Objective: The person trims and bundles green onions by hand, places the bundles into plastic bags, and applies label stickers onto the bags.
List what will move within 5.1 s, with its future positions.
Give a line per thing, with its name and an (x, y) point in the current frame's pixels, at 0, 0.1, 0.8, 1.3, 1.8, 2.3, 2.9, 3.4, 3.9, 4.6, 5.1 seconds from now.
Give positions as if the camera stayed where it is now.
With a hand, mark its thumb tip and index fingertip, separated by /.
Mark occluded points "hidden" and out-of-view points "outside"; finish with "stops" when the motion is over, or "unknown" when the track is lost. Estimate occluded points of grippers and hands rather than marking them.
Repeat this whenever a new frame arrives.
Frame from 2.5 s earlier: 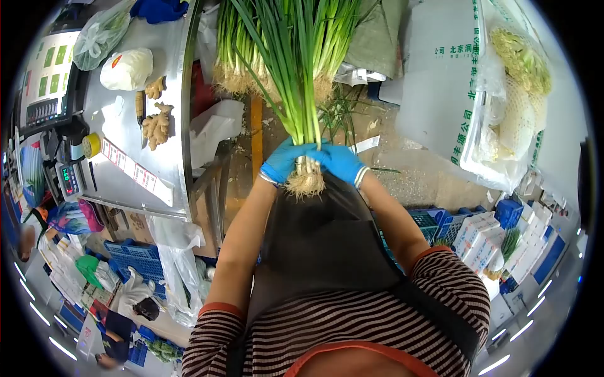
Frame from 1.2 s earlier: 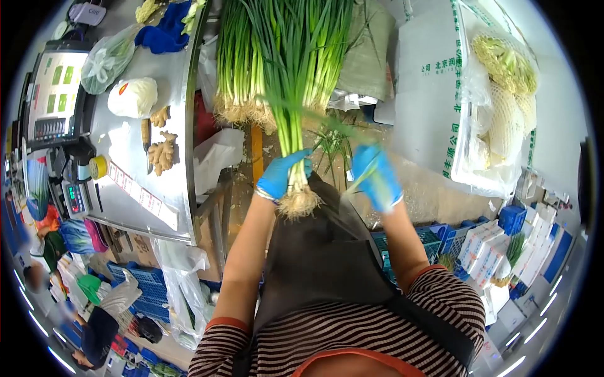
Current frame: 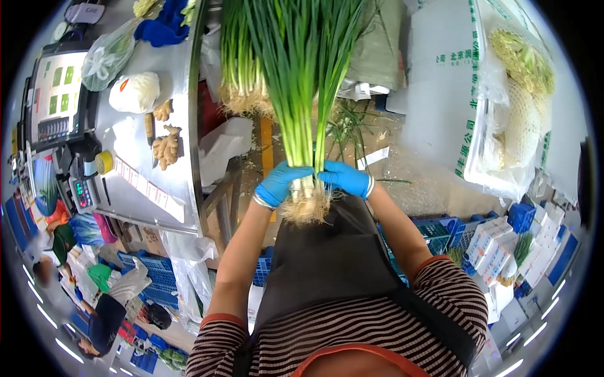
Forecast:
large bunch of green onions: (300, 99) (299, 99) (280, 124) (144, 261) (130, 339) (188, 353) (187, 272) (176, 271) stops
small bunch of green onions: hidden hidden hidden hidden hidden hidden hidden hidden hidden (342, 31) (309, 83)
clear plastic bag: (189, 269) (189, 269) (189, 269) (189, 269) (195, 273) (186, 274) (184, 279) (174, 271) stops
left hand: (311, 169)/(317, 153) (312, 170)/(318, 156) (263, 214)/(249, 189) (198, 309)/(179, 313) (204, 318)/(205, 315) (198, 326)/(195, 320) (196, 329)/(194, 325) (173, 326)/(171, 333) (148, 295)/(137, 296) (214, 188)/(202, 167) (300, 125)/(306, 123)
right hand: (320, 177)/(312, 169) (311, 186)/(308, 180) (317, 130)/(251, 123) (162, 270)/(150, 235) (145, 339)/(134, 328) (187, 347)/(178, 346) (172, 258)/(171, 254) (173, 299)/(164, 294) (191, 203)/(185, 193) (337, 69)/(335, 66) (305, 136)/(309, 132)

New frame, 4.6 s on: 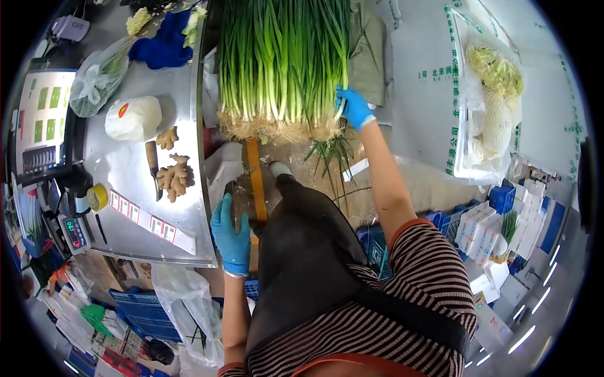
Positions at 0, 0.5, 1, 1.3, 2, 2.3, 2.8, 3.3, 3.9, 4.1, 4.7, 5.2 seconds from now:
small bunch of green onions: (342, 57) (318, 108) (313, 118) (320, 118) (319, 90) (320, 93) (339, 105) (320, 106) (260, 161) (150, 264) (190, 330) (180, 311)
pair of green onion leaves: hidden hidden hidden hidden hidden hidden (380, 116) (428, 110) hidden hidden hidden hidden
left hand: (243, 215)/(229, 196) (316, 147)/(318, 145) (312, 155)/(316, 155) (312, 154)/(319, 158) (318, 143)/(318, 138) (321, 153)/(311, 135) (338, 149)/(336, 130) (317, 159)/(312, 151) (230, 280)/(214, 265) (195, 337)/(191, 344) (203, 360)/(198, 353) (195, 361)/(197, 361)
right hand: (338, 93)/(335, 90) (322, 157)/(321, 153) (324, 141)/(316, 138) (326, 146)/(317, 142) (391, 128)/(382, 123) (328, 119)/(325, 120) (369, 144)/(359, 141) (435, 141)/(425, 131) (240, 200)/(238, 177) (172, 298)/(162, 287) (182, 327)/(180, 325) (181, 315)/(173, 311)

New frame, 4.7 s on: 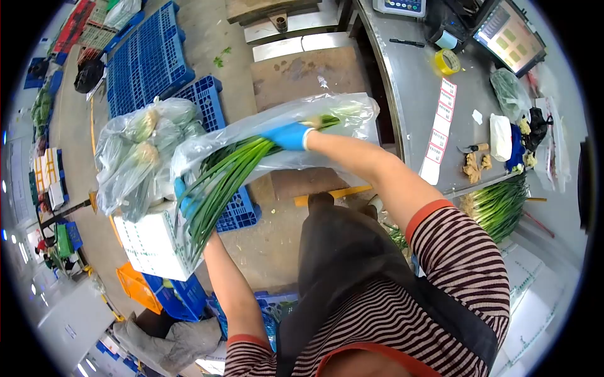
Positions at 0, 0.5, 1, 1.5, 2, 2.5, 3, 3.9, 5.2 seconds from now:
small bunch of green onions: (253, 153) (290, 135) (290, 135) hidden hidden hidden hidden hidden hidden
clear plastic bag: (269, 141) (287, 130) (321, 146) (288, 141) (255, 188) (278, 185) (295, 165) (313, 159) (315, 158)
left hand: (180, 179)/(190, 166) (183, 168)/(172, 166) (235, 204)/(196, 194) (180, 193)/(167, 183) (245, 199)/(241, 155) (328, 178)/(319, 148) (287, 186)/(292, 187) (345, 196)/(334, 193) (441, 172)/(437, 170)
right hand: (264, 138)/(255, 131) (317, 147)/(311, 130) (381, 171)/(400, 134) (398, 133)/(405, 131) (343, 217)/(314, 181) (314, 184)/(323, 170) (353, 146)/(354, 145) (337, 147)/(332, 142) (450, 167)/(450, 166)

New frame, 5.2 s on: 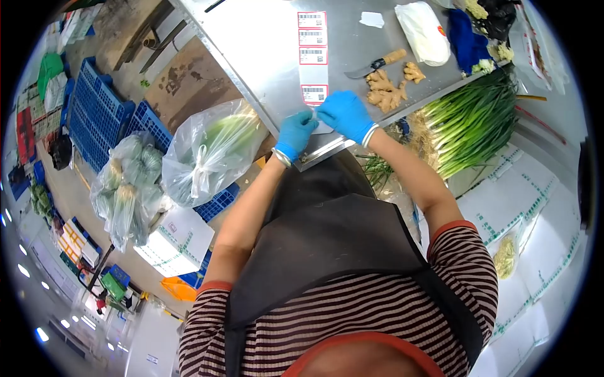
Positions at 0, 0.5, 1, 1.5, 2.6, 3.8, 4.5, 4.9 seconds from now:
thick bunch of green onions: hidden hidden hidden hidden hidden (484, 167) (476, 176) (481, 191)
clear plastic bag: (212, 153) (212, 153) (210, 167) (212, 174) (146, 261) hidden hidden hidden
strip of label stickers: (314, 71) (295, 75) (301, 75) stops
red-bordered label sticker: (314, 94) (274, 78) (214, 134) (230, 140) hidden hidden hidden hidden
left hand: (316, 121)/(314, 119) (222, 147)/(197, 125) (233, 185)/(227, 179) (222, 185)/(219, 179) (153, 249)/(151, 249) (392, 127)/(405, 123) (393, 125)/(406, 125) (446, 200)/(445, 194)
right hand: (321, 113)/(325, 110) (259, 79)/(262, 73) (217, 139)/(211, 134) (230, 149)/(217, 136) (209, 206)/(213, 182) (467, 148)/(469, 146) (458, 192)/(454, 185) (460, 198)/(459, 194)

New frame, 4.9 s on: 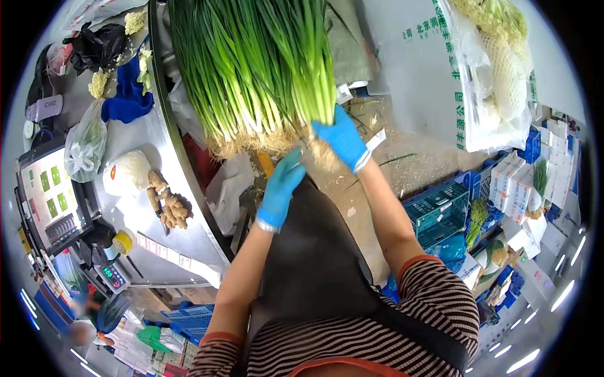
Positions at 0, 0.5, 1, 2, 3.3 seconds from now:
thick bunch of green onions: (310, 71) (282, 118) (285, 129) (278, 133) (279, 131)
left hand: (293, 172)/(296, 157) (299, 170)/(305, 161) (304, 190)/(311, 176) (303, 185)/(304, 174) (299, 183)/(302, 171)
right hand: (313, 125)/(319, 109) (299, 150)/(309, 139) (307, 145)/(303, 147) (275, 137)/(278, 138) (312, 147)/(304, 145)

